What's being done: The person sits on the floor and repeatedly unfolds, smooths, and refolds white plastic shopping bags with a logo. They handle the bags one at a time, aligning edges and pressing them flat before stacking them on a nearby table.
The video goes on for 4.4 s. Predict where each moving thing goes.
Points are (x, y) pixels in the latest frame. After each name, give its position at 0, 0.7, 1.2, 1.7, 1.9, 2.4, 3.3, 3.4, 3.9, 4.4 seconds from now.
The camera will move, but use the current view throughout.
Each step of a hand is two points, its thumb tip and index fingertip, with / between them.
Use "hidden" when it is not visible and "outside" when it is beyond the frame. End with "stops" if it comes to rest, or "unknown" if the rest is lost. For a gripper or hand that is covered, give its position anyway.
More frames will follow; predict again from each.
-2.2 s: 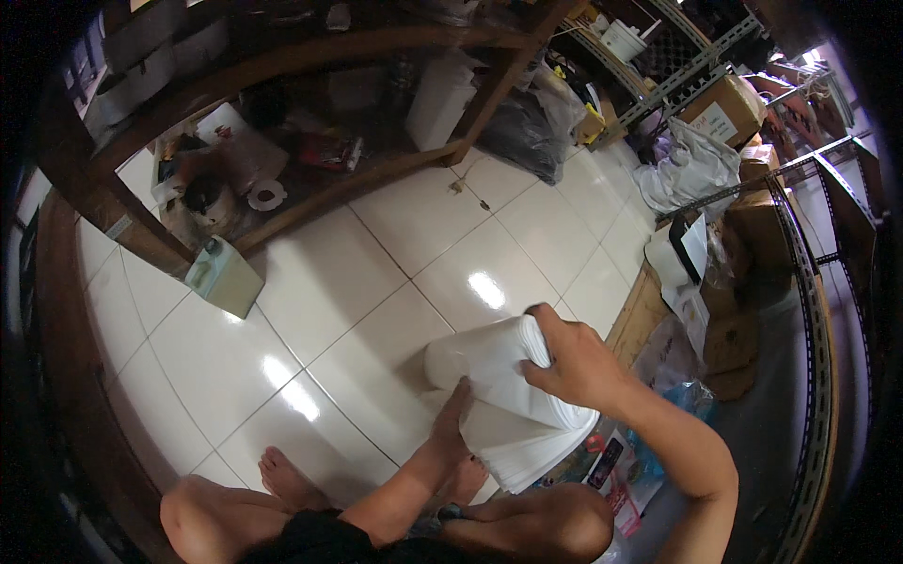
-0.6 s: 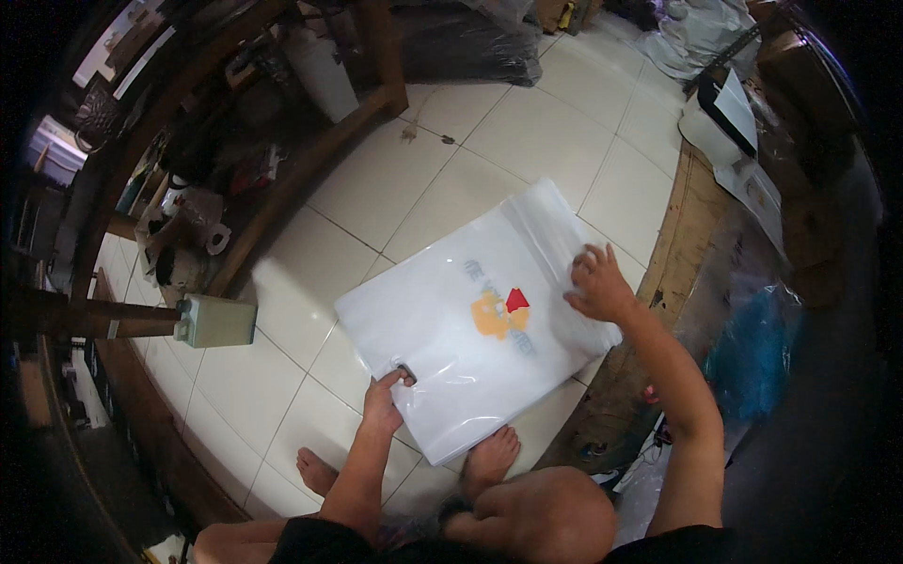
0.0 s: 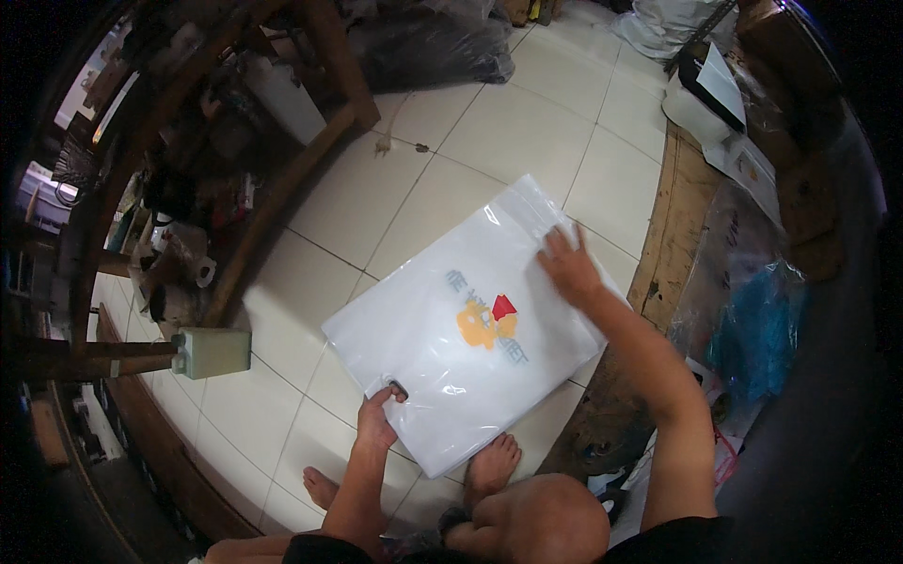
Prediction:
stack of white logo bags: (470, 324) (471, 323) (476, 330) (494, 327) (561, 336) hidden hidden hidden hidden hidden
left hand: (392, 390)/(392, 386) (392, 391)/(395, 393) (407, 390)/(403, 381) (381, 413)/(384, 386) (386, 462)/(354, 359) unknown
right hand: (553, 268)/(543, 256) (565, 268)/(565, 255) (568, 276)/(572, 262) (639, 306)/(643, 290) (718, 329)/(720, 306) unknown

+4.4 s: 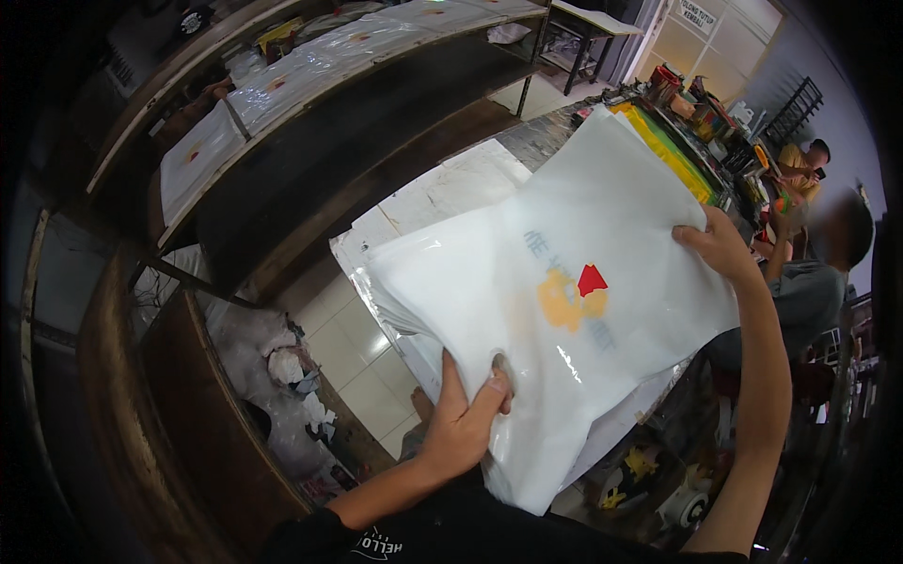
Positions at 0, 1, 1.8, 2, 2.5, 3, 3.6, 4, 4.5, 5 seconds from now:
stack of white logo bags: (564, 299) (537, 316) (538, 313) (537, 314) (546, 313) (546, 312) (559, 313) (552, 311) (553, 313) (561, 320)
left hand: (502, 379)/(490, 344) (429, 370)/(433, 356) (396, 327)/(392, 310) (391, 321)/(389, 309) (391, 329)/(387, 307) (382, 314)/(382, 302) (386, 313)/(356, 295) (399, 309)/(383, 280) (504, 249)/(503, 236) (511, 258)/(511, 246)
right hand: (681, 234)/(677, 219) (633, 247)/(630, 239) (628, 248)/(635, 231) (625, 248)/(634, 232) (632, 245)/(631, 234) (629, 252)/(628, 239) (677, 290)/(701, 284) (626, 344)/(636, 341) (630, 357)/(632, 358) (625, 365)/(637, 359)

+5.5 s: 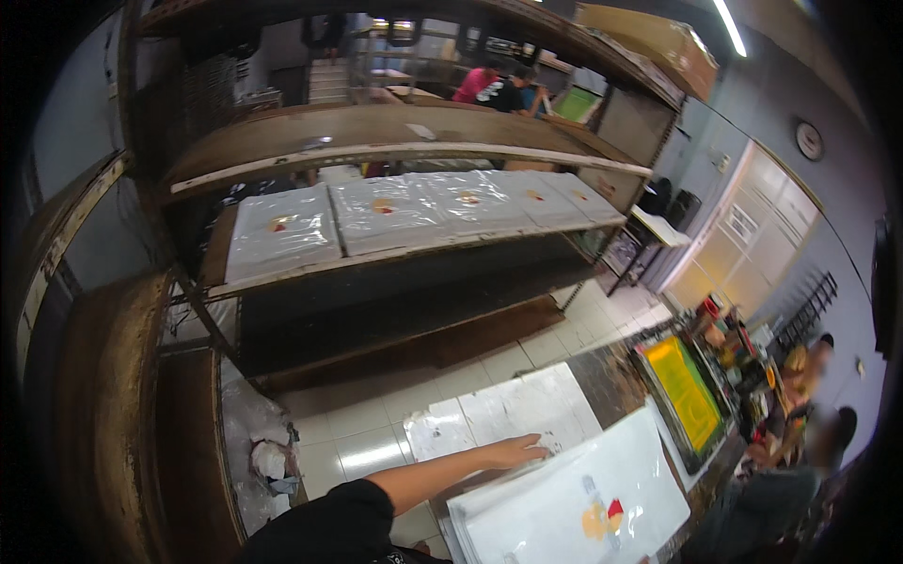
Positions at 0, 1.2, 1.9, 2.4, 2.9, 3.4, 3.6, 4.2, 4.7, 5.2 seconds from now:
stack of white logo bags: (282, 230) (295, 269) (302, 275) (291, 282) (292, 292) (305, 287) (304, 288) (310, 260) stops
left hand: (544, 452)/(534, 440) (287, 300)/(282, 280) (288, 301)/(280, 286) (285, 304)/(293, 310) (294, 317)/(293, 322) (308, 304)/(306, 310) (312, 309)/(308, 313) (304, 269)/(308, 270) stops
right hand: (657, 554)/(671, 553) (324, 234)/(325, 225) (354, 233)/(354, 236) (337, 247)/(336, 251) (353, 231)/(357, 218) (308, 220)/(305, 211) (307, 216)/(306, 210) (303, 197)/(297, 191) stops

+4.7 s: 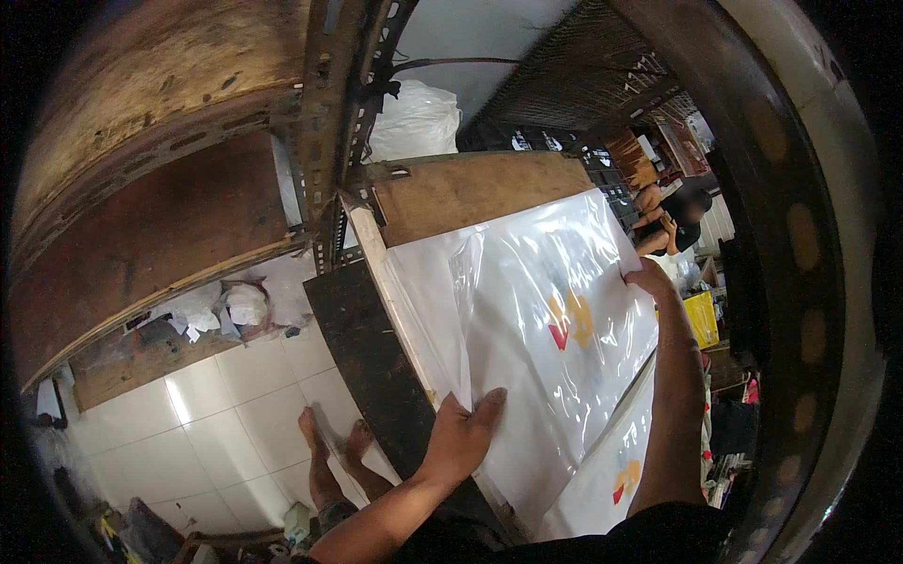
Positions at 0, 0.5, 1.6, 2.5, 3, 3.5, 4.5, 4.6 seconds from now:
stack of white logo bags: (533, 338) (523, 338) outside (358, 543) (365, 549) (371, 550) outside outside
stack of white logo bags: (610, 479) (610, 479) (610, 479) (591, 455) (579, 445) (581, 450) outside outside
left hand: (497, 393)/(499, 394) (492, 393)/(492, 393) outside outside/(364, 553) outside/(379, 555) outside/(385, 561) outside outside
right hand: (624, 278)/(621, 267) (624, 275)/(625, 261) outside (678, 403)/(684, 392) (651, 400)/(651, 387) (658, 404)/(660, 385) outside outside

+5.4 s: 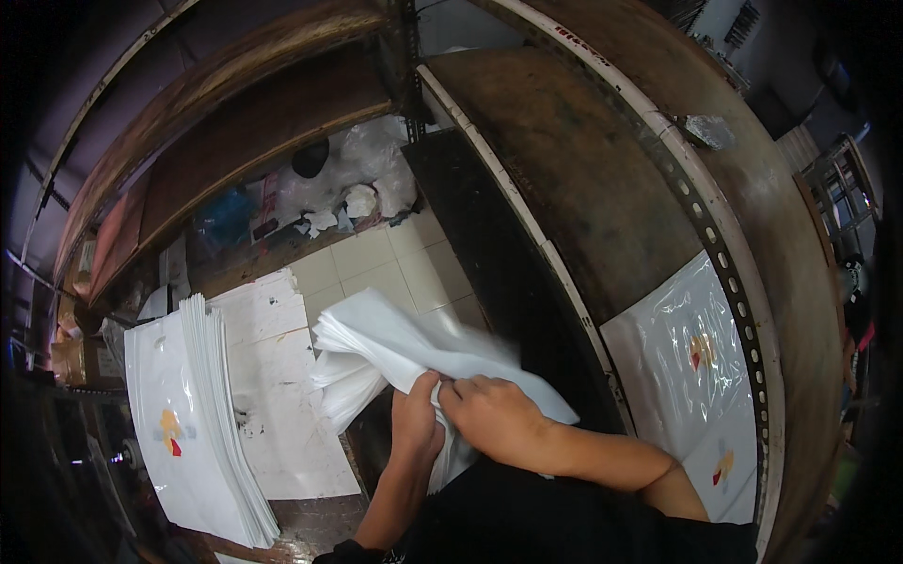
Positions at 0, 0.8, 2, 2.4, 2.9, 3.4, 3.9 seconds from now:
stack of white logo bags: (430, 360) (437, 370) (487, 444) (481, 453) (489, 449) (488, 468) (559, 548)
stack of white logo bags: (684, 355) (684, 355) (668, 367) (664, 364) (676, 366) (656, 362) (616, 446)
left hand: (432, 368)/(435, 357) (448, 384)/(447, 377) (471, 469)/(476, 473) (472, 478)/(477, 478) (480, 473)/(487, 473) (486, 475)/(486, 473) (542, 526)/(549, 497)
right hand: (466, 415)/(452, 389) (464, 431)/(448, 401) (733, 310)/(737, 300) (729, 309)/(737, 291) (747, 316)/(753, 299) (723, 330)/(720, 324) (588, 524)/(584, 496)

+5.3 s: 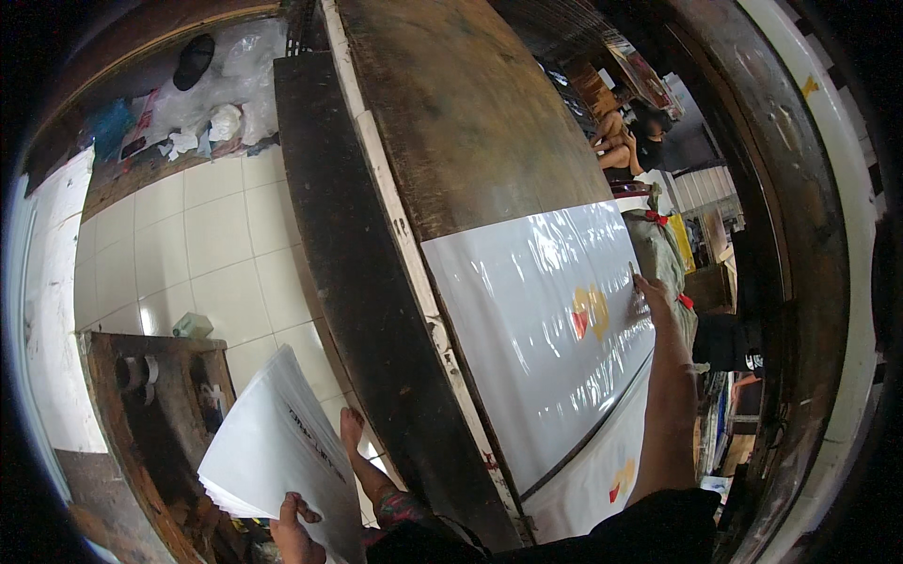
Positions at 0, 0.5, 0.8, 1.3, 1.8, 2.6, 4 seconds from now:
stack of white logo bags: (282, 448) (297, 465) (286, 473) (287, 518) outside hidden hidden
single white logo bag: (547, 324) (558, 326) (538, 317) (516, 529) outside (373, 557) (397, 562)
stack of white logo bags: (600, 482) (600, 482) (600, 482) (600, 482) (600, 482) (576, 455) (578, 458)
left hand: (290, 494)/(302, 498) (297, 487)/(307, 493) (283, 493)/(294, 499) (293, 544)/(306, 529) outside outside outside
right hand: (634, 280)/(636, 284) (654, 280)/(655, 283) (649, 267)/(655, 268) outside/(393, 534) outside (655, 401)/(664, 387) (665, 404)/(663, 389)

